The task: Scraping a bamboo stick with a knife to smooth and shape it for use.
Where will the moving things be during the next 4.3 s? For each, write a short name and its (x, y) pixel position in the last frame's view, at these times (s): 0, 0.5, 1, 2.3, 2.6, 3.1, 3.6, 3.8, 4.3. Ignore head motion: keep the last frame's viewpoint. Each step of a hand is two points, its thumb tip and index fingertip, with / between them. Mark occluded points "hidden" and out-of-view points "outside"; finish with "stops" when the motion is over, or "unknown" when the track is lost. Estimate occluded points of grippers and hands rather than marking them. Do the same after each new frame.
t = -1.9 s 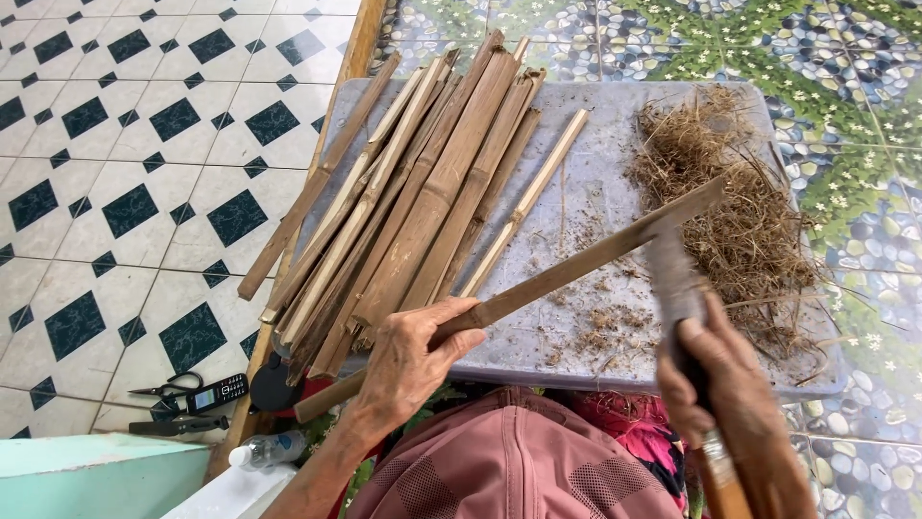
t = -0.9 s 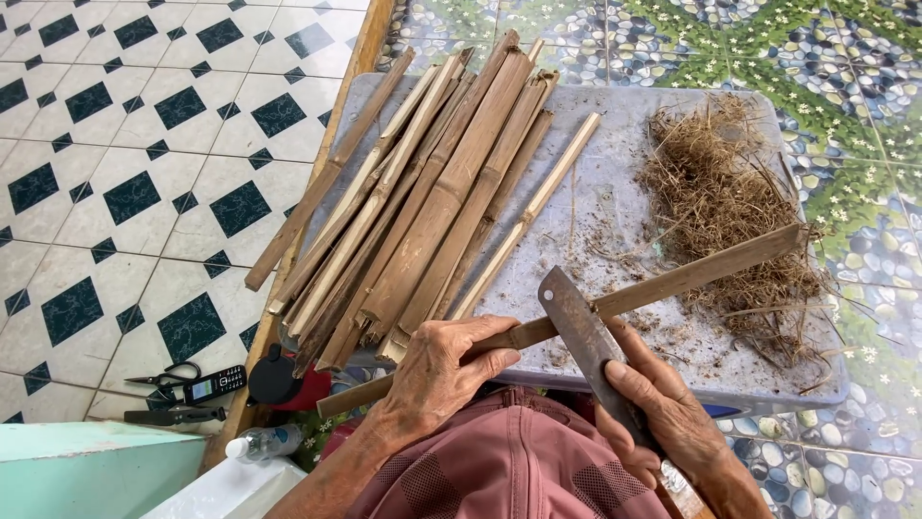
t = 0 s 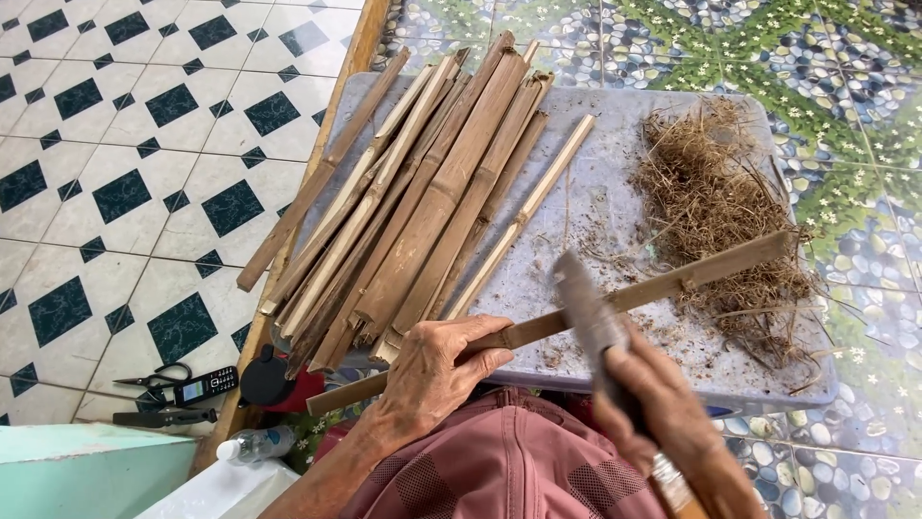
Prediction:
flat brown bamboo strip: (550, 323) (533, 323) (529, 324) (532, 312) (529, 323) (534, 317) (534, 318) (527, 318) (535, 316)
broad-bladed knife with wooden handle: (622, 389) (670, 378) (661, 378) (592, 395) (626, 389) (608, 391) (617, 388) (647, 377) (608, 390)
left hand: (509, 352)/(511, 323) (501, 353)/(503, 325) (495, 354)/(495, 321) (501, 333)/(498, 304) (503, 341)/(501, 310) stops
right hand: (609, 359)/(588, 342) (653, 342)/(644, 287) (663, 343)/(661, 287) (576, 366)/(557, 338) (616, 353)/(599, 339) (595, 357)/(583, 357) (598, 352)/(585, 351) (627, 339)/(608, 334) (609, 353)/(589, 354)

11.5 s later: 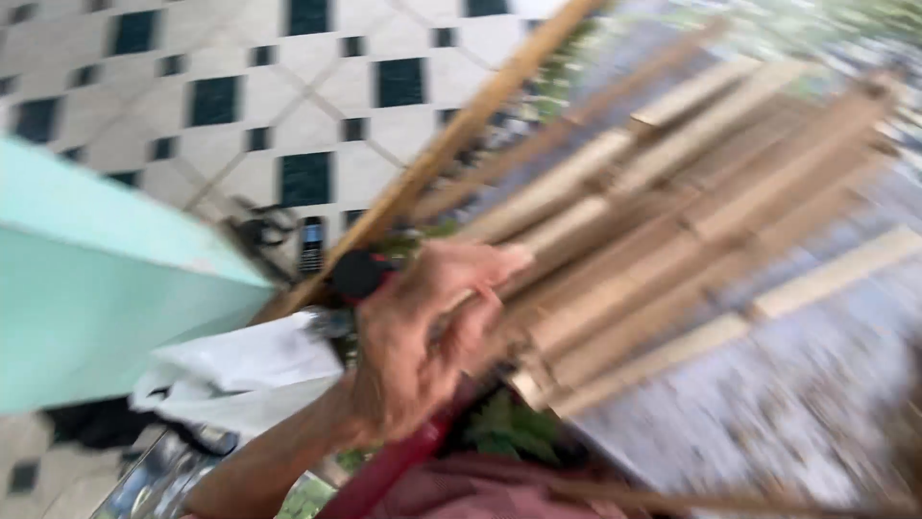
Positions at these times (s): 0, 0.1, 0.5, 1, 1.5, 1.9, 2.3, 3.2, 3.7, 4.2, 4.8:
flat brown bamboo strip: hidden hidden outside (797, 480) (744, 467) (693, 439) (687, 433) (655, 429) (647, 432) (669, 433) (682, 452)
broad-bladed knife with wooden handle: hidden hidden outside outside outside outside outside (794, 518) outside outside outside
left hand: (482, 294)/(508, 272) (663, 446)/(702, 396) outside/(787, 512) (715, 504)/(731, 475) (682, 493)/(695, 476) (641, 467)/(633, 452) (646, 454)/(640, 426) (620, 441)/(627, 409) (611, 426)/(646, 414) (627, 439)/(662, 412) (641, 462)/(669, 431)

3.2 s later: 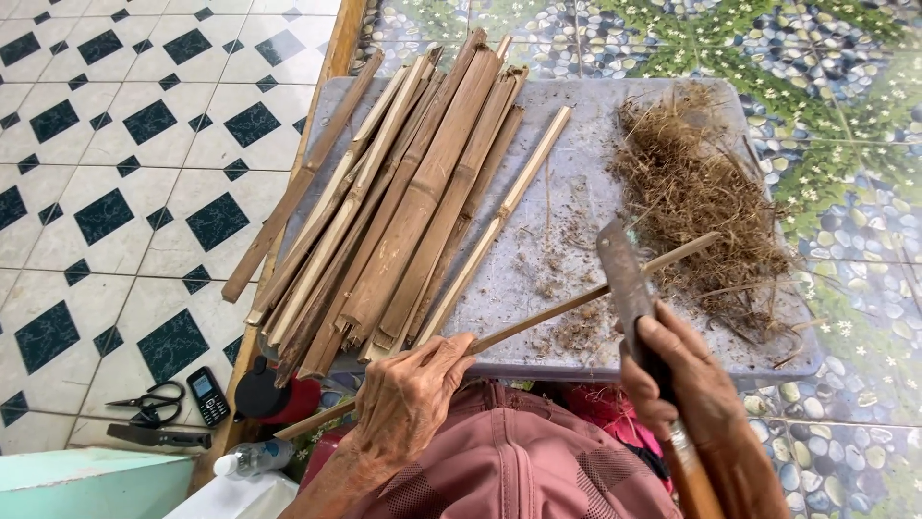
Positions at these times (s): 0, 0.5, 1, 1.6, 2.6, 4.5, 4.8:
flat brown bamboo strip: (498, 336) (479, 335) (497, 330) (497, 335) (462, 353) (533, 360) (516, 369)
broad-bladed knife with wooden handle: (653, 368) (732, 360) (604, 392) (626, 390) (632, 387) hidden hidden
left hand: (472, 355)/(471, 329) (455, 343)/(463, 318) (472, 350)/(473, 312) (473, 357)/(474, 320) (446, 374)/(447, 335) (431, 390)/(438, 399) (408, 506)/(405, 487)
right hand: (632, 336)/(615, 314) (728, 299)/(710, 294) (593, 366)/(587, 305) (611, 359)/(609, 299) (618, 354)/(606, 303) unknown

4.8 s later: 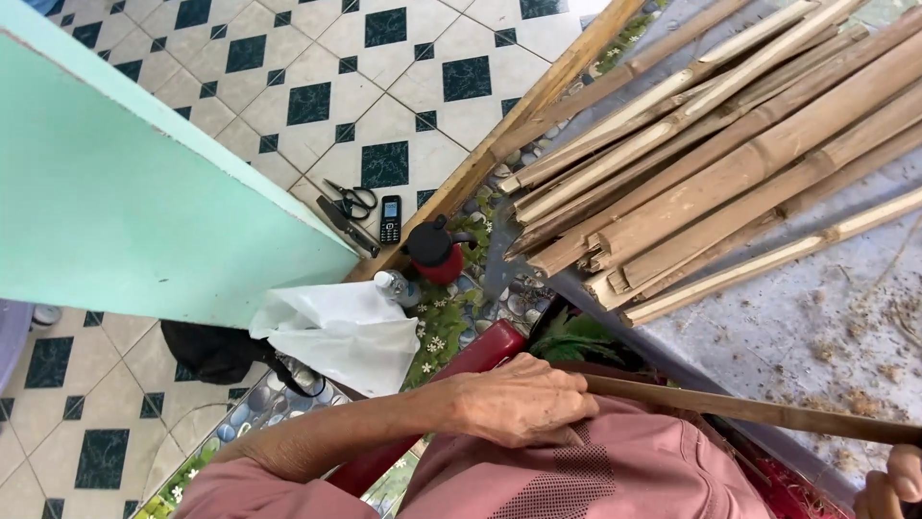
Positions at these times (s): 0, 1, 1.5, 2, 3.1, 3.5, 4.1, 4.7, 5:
flat brown bamboo strip: (792, 417) (807, 417) hidden hidden (849, 397) (785, 342) (828, 381) (885, 397) (895, 401)
broad-bladed knife with wooden handle: hidden (920, 494) hidden hidden (792, 505) outside (792, 501) (836, 512) (814, 508)
left hand: (580, 441)/(574, 421) (686, 481)/(690, 483) (767, 386)/(826, 405) (698, 389)/(781, 375) (743, 400)/(749, 377) (713, 366)/(732, 325) (737, 396)/(754, 373) (734, 397)/(748, 392) (738, 391)/(748, 388)

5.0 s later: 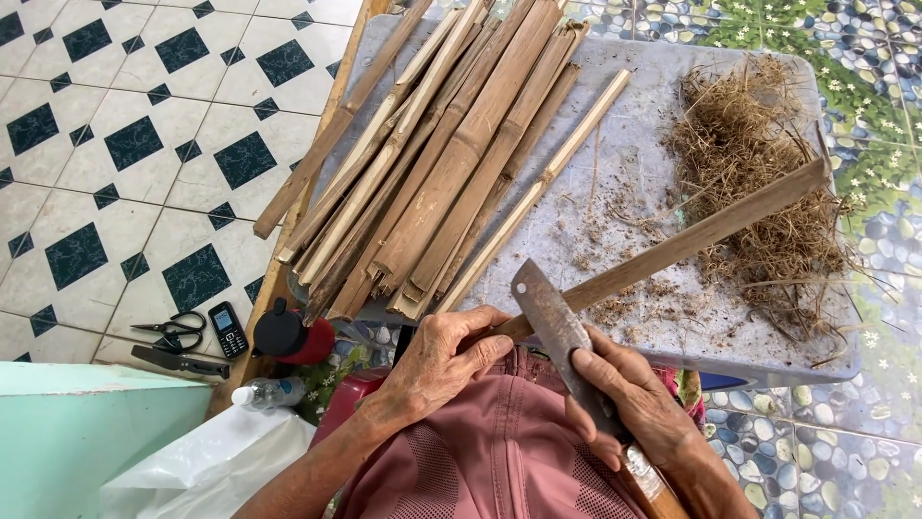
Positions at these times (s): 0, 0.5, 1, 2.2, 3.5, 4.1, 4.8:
flat brown bamboo strip: (598, 288) (610, 291) (586, 289) (580, 318) (575, 310) (574, 311) (562, 306)
broad-bladed knife with wooden handle: (596, 396) (594, 399) (663, 365) (670, 302) (644, 302) (645, 293) (613, 305)
left hand: (509, 340)/(519, 332) (510, 344)/(521, 333) (504, 341)/(509, 344) (543, 384)/(565, 346) (532, 371)/(547, 318) (529, 368)/(541, 318) (524, 363)/(538, 314)
right hand: (574, 357)/(563, 358) (584, 355)/(565, 365) (649, 310)/(638, 317) (653, 300)/(659, 312) (637, 292)/(642, 302) (633, 293)/(632, 301) (610, 298)/(616, 309)

